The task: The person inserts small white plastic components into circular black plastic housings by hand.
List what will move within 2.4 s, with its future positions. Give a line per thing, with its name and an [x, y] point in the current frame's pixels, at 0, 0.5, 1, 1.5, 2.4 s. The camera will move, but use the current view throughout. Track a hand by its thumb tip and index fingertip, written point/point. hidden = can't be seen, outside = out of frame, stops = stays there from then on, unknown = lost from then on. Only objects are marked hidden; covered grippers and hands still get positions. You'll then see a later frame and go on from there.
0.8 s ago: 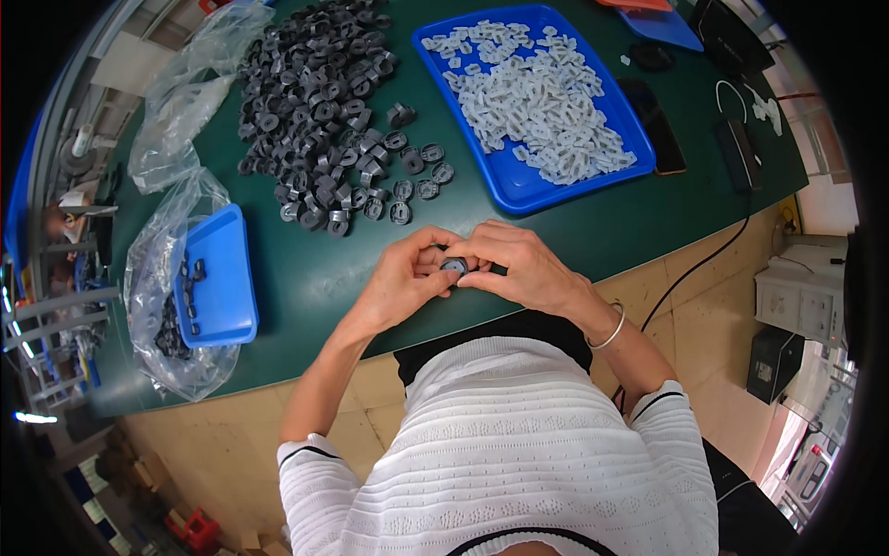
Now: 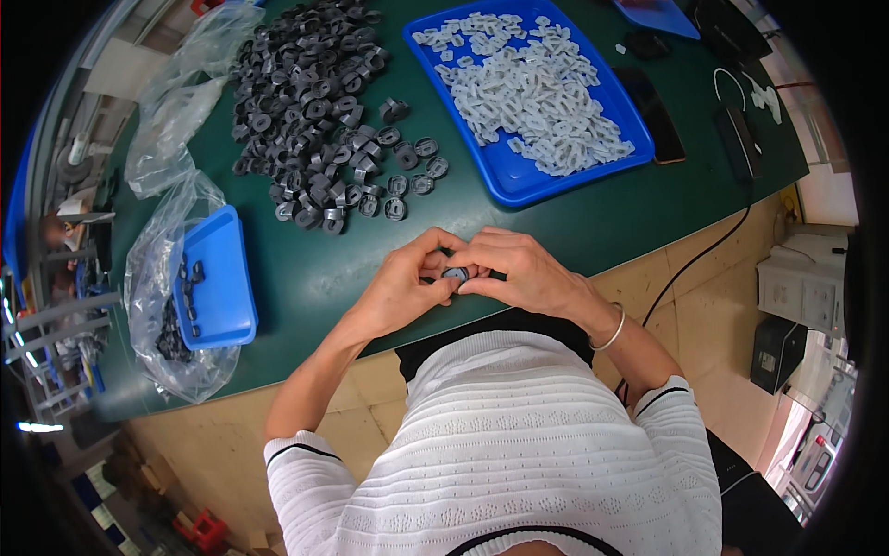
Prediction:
left hand: [459, 282]/[460, 260] [458, 281]/[464, 258] [456, 284]/[463, 264] [452, 263]/[457, 257] [375, 226]/[378, 226]
right hand: [468, 293]/[454, 270] [468, 297]/[455, 271] [468, 302]/[453, 277] [467, 272]/[464, 260] [522, 167]/[516, 156]

